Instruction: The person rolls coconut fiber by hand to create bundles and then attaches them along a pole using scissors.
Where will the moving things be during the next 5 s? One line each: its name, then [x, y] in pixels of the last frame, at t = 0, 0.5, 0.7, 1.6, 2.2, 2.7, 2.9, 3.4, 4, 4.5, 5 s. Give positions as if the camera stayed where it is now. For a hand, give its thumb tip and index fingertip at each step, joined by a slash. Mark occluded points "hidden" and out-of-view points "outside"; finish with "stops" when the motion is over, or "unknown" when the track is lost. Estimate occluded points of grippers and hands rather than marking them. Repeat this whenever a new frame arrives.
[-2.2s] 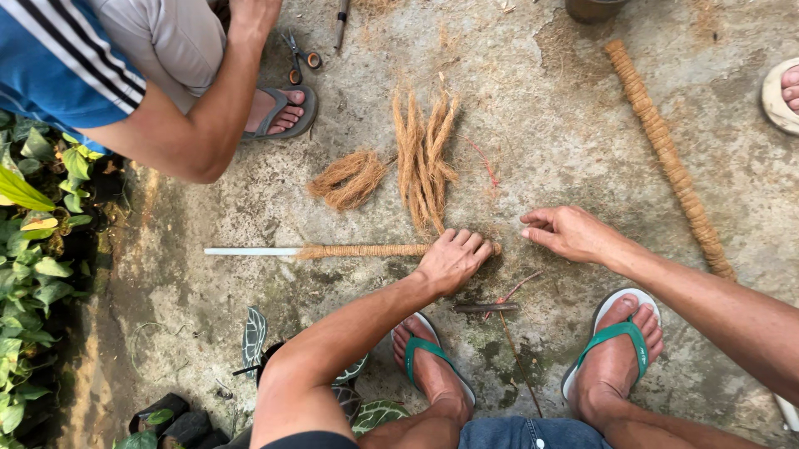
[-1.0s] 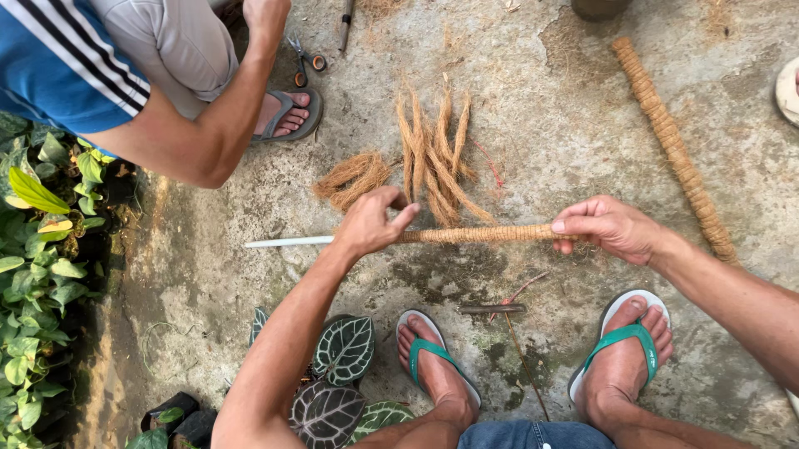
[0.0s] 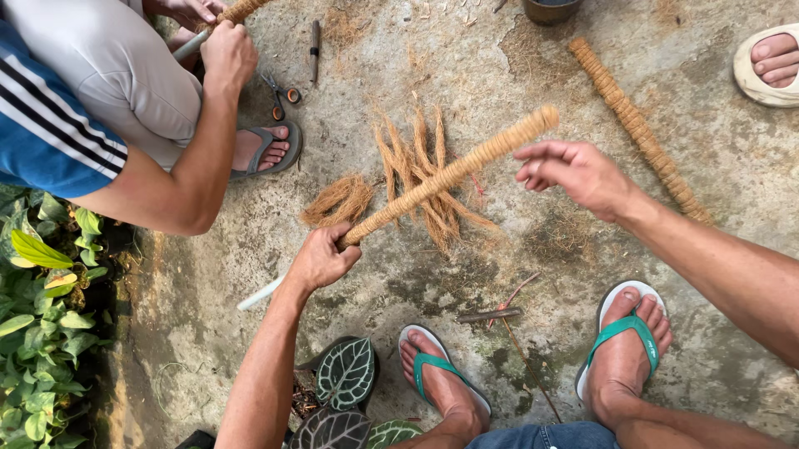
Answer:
white pole wrapped in coconut fiber: [395, 210] [454, 203] [463, 206] [466, 210] [463, 205] [474, 190] [463, 174] [476, 170] [478, 179] [475, 188] [472, 216]
left hand: [348, 255]/[343, 255] [408, 247]/[405, 244] [418, 245]/[417, 234] [416, 245]/[415, 225] [432, 236]/[434, 217] [452, 218]/[460, 195] [440, 211]/[443, 194] [442, 207]/[442, 189] [431, 214]/[432, 203] [424, 218]/[426, 207] [418, 231]/[426, 224]
right hand: [535, 169]/[517, 161] [518, 200]/[505, 156] [519, 195]/[505, 173] [525, 222]/[514, 209] [471, 193]/[471, 189] [416, 190]/[417, 175] [472, 175]/[470, 139] [507, 172]/[506, 146] [508, 179]/[508, 155] [507, 188]/[504, 162] [498, 222]/[500, 200]

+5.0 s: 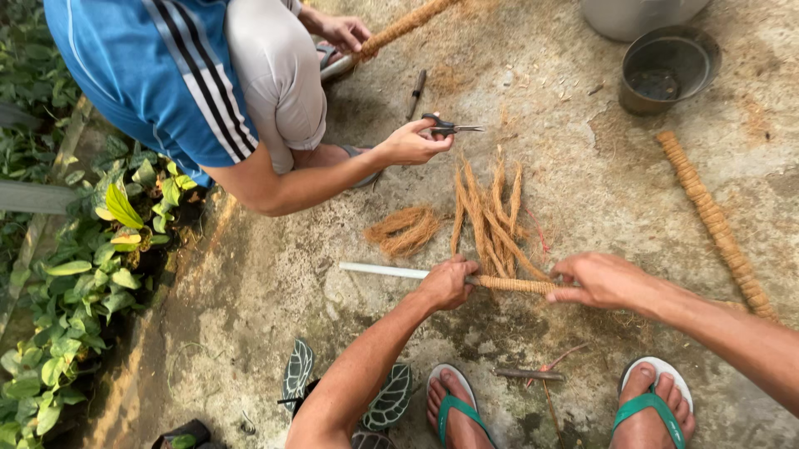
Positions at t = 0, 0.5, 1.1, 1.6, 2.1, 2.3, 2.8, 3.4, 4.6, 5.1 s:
white pole wrapped in coconut fiber: [524, 286] [529, 269] [518, 254] [514, 252] [514, 255] [513, 256] [517, 235] [521, 227] [527, 233] [528, 233]
scissors with black and orange handles: [447, 128] [447, 128] [430, 146] [439, 173] [449, 202] [446, 199] [609, 193] [653, 222] [619, 216] [622, 209]
left hand: [467, 285]/[476, 281] [471, 284]/[471, 281] [469, 275]/[468, 271] [471, 277]/[468, 267] [476, 280]/[471, 272] [476, 282]/[471, 275] [473, 271]/[474, 263] [467, 267]/[466, 274] [471, 268]/[468, 278] [474, 269]/[462, 280]
right hand: [551, 298]/[555, 277] [486, 191]/[495, 163] [475, 167]/[475, 157] [475, 186]/[473, 175] [478, 217]/[467, 205] [488, 216]/[480, 202] [666, 162]/[647, 167] [639, 244]/[626, 218] [616, 260]/[629, 213] [613, 252]/[626, 211]

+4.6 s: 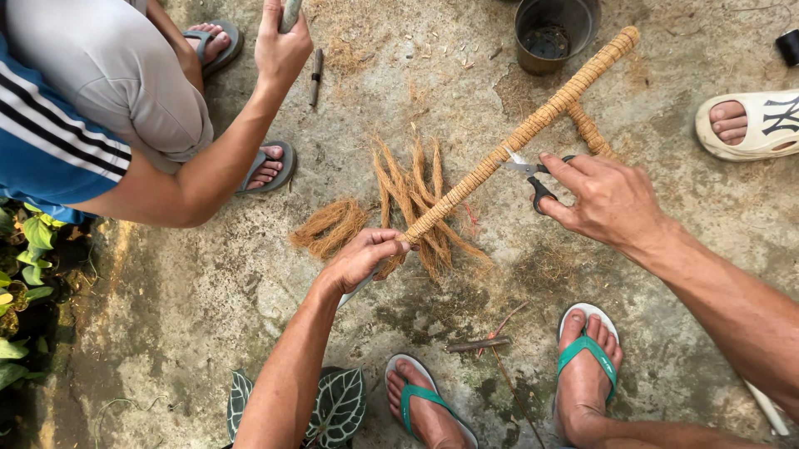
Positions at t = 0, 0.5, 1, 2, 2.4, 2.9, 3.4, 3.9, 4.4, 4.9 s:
white pole wrapped in coconut fiber: [454, 197] [455, 198] [448, 192] [447, 196] [445, 199] [441, 194] [437, 189] [433, 189] stops
scissors with black and orange handles: [537, 172] [532, 168] [570, 137] [570, 134] [568, 137] [577, 132] [588, 120] [588, 122] [594, 122] [584, 134]
left hand: [407, 246]/[406, 256] [410, 247]/[401, 260] [409, 245]/[408, 248] [411, 247]/[403, 233] [408, 245]/[402, 230] [404, 241]/[396, 221] [394, 235]/[388, 216] [386, 232]/[382, 212] [385, 230]/[380, 211] [381, 226]/[376, 211]
right hand: [541, 207]/[545, 158] [537, 199]/[541, 156] [565, 173]/[587, 131] [568, 165]/[578, 129] [564, 176]/[585, 134] [575, 162]/[585, 129] [582, 157]/[604, 118] [585, 157]/[604, 123] [589, 157]/[610, 121] [582, 171]/[603, 135]

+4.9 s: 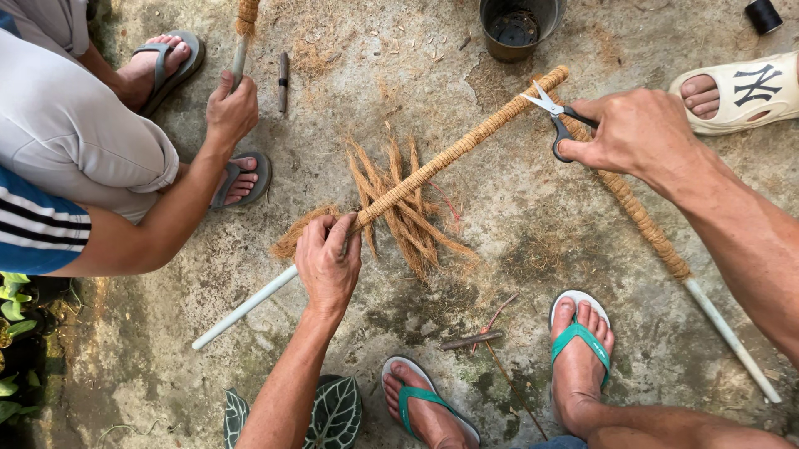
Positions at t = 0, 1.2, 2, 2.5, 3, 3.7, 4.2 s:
white pole wrapped in coconut fiber: [402, 190] [402, 198] [402, 198] [404, 226] [401, 234] [410, 227] [412, 228]
scissors with black and orange handles: [558, 112] [548, 128] [554, 122] [577, 145] [572, 163] [521, 175] [521, 182]
left hand: [358, 230]/[351, 216] [357, 232]/[352, 219] [360, 239]/[354, 223] [362, 264]/[357, 245] [361, 265]/[356, 245] [373, 267]/[369, 254] [377, 265]/[370, 250]
right hand: [559, 153]/[579, 111] [555, 161]/[562, 144] [557, 144]/[574, 143] [573, 175]/[584, 158] [572, 198]/[589, 171] [525, 206]/[540, 183] [527, 210]/[536, 184]

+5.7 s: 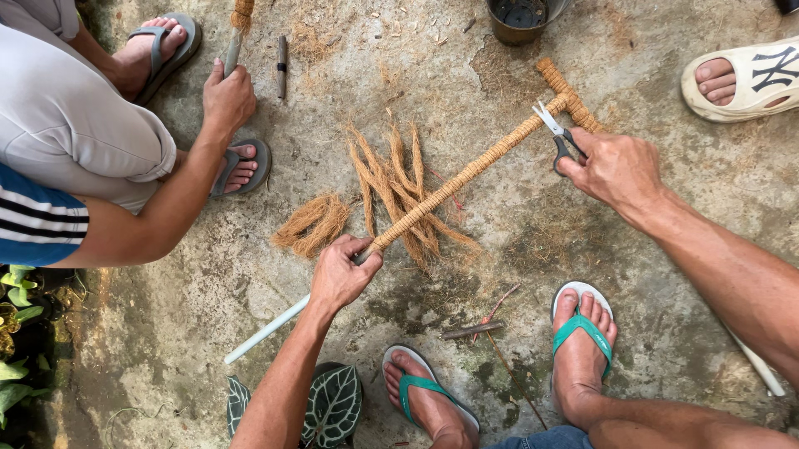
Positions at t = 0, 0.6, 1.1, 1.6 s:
scissors with black and orange handles: [559, 133] [559, 134] [549, 150] [545, 154]
right hand: [560, 161]/[579, 154] [560, 163]/[578, 153] [549, 183]/[560, 151] [550, 184]/[551, 157]

